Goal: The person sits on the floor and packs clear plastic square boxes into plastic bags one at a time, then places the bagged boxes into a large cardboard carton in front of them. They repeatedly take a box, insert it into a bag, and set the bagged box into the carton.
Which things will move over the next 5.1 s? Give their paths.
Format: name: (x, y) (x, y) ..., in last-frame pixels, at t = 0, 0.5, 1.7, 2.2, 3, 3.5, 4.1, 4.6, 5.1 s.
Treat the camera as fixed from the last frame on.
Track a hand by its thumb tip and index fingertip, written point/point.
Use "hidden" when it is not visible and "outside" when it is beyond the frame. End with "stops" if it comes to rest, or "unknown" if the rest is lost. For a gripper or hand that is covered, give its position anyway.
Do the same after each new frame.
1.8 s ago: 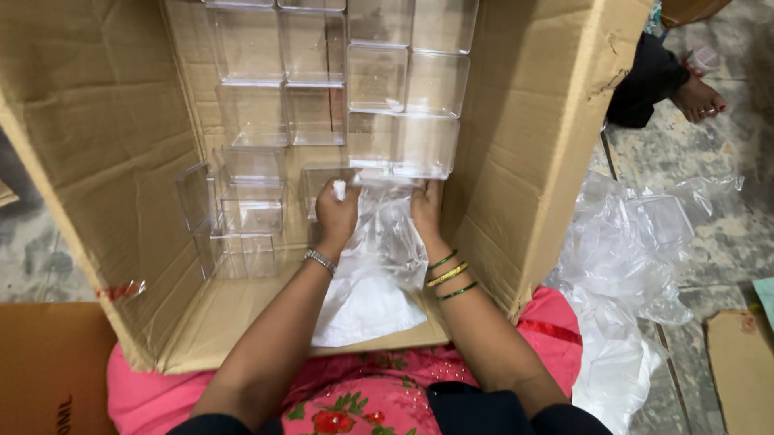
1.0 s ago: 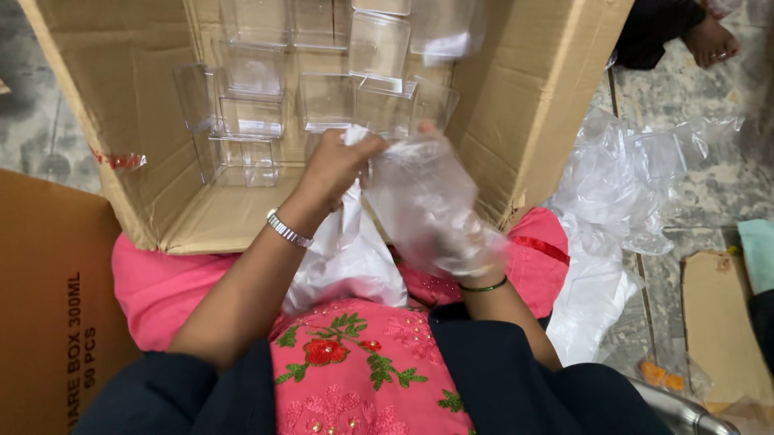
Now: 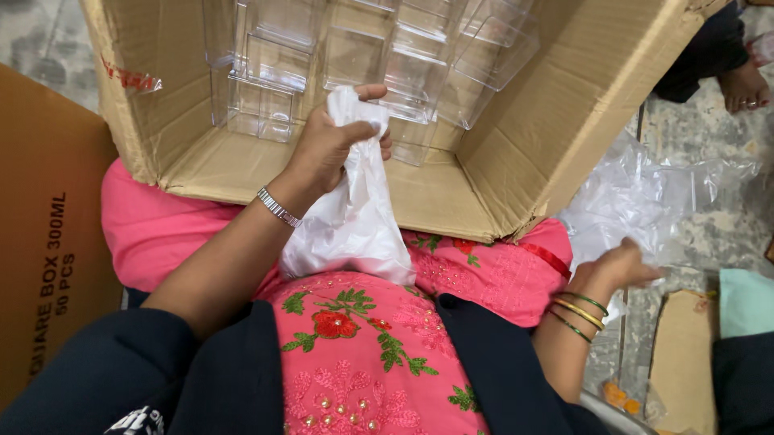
bundle of white plastic bags: (351, 217) (339, 214) (361, 206) (355, 198) (348, 242) (346, 232) (357, 229) (348, 229) (336, 235)
clear plastic square box: hidden hidden (399, 59) (390, 85) (684, 246) (626, 253) (620, 199) stops
clear plastic bag: hidden (363, 138) (388, 103) (388, 97) (671, 231) (630, 238) (620, 190) stops
clear plastic bag: hidden hidden hidden hidden hidden hidden hidden (382, 153) (390, 176)
left hand: (375, 122)/(382, 93) (356, 107)/(350, 90) (380, 79)/(370, 76) (377, 74)/(377, 82) (408, 159)/(401, 149) (373, 134)/(382, 135) (393, 137)/(381, 113) (377, 128)/(364, 115) (378, 145)/(372, 133)
right hand: (630, 239)/(658, 255) (389, 123)/(390, 115) (449, 90)/(451, 57) (449, 107)/(452, 84) (600, 229)/(590, 215) (587, 263)/(617, 286) (602, 210)/(617, 227) (399, 146)/(402, 139) (421, 152)/(417, 148)

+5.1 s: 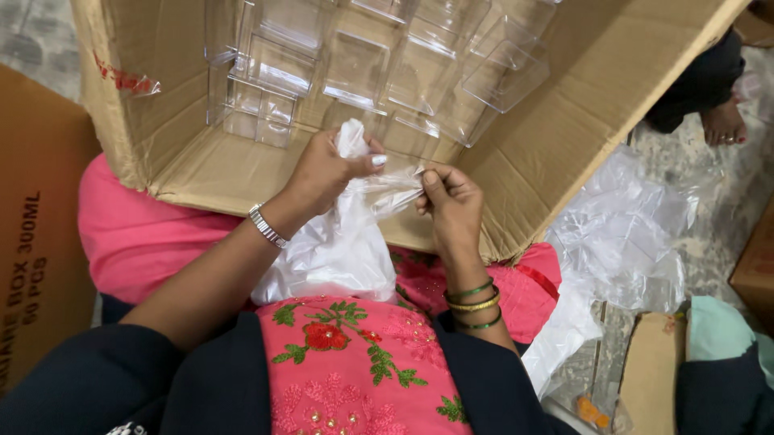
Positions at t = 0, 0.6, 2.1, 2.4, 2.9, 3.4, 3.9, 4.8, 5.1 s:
bundle of white plastic bags: (333, 251) (339, 247) (322, 188) (327, 228) (345, 252) (346, 242) (347, 245) stops
clear plastic square box: (354, 69) (354, 69) (352, 96) (381, 133) (427, 200) (645, 228) (629, 247) stops
clear plastic bag: (389, 193) (390, 176) (335, 21) (367, 94) (436, 178) (651, 216) (631, 237) stops
clear plastic bag: hidden hidden hidden hidden hidden hidden hidden (396, 176) (380, 187)
left hand: (381, 163)/(375, 151) (376, 139)/(373, 139) (315, 75)/(318, 71) (332, 98)/(340, 105) (389, 151)/(391, 158) (393, 164)/(392, 144) (390, 163)/(387, 152) (381, 158)/(378, 140) (367, 152)/(363, 143)
right hand: (423, 173)/(419, 167) (434, 159)/(421, 167) (393, 95)/(385, 59) (425, 116)/(428, 87) (437, 190)/(409, 169) (665, 253)/(660, 227) (629, 255)/(640, 273) (425, 152)/(428, 144) (418, 165)/(408, 179)

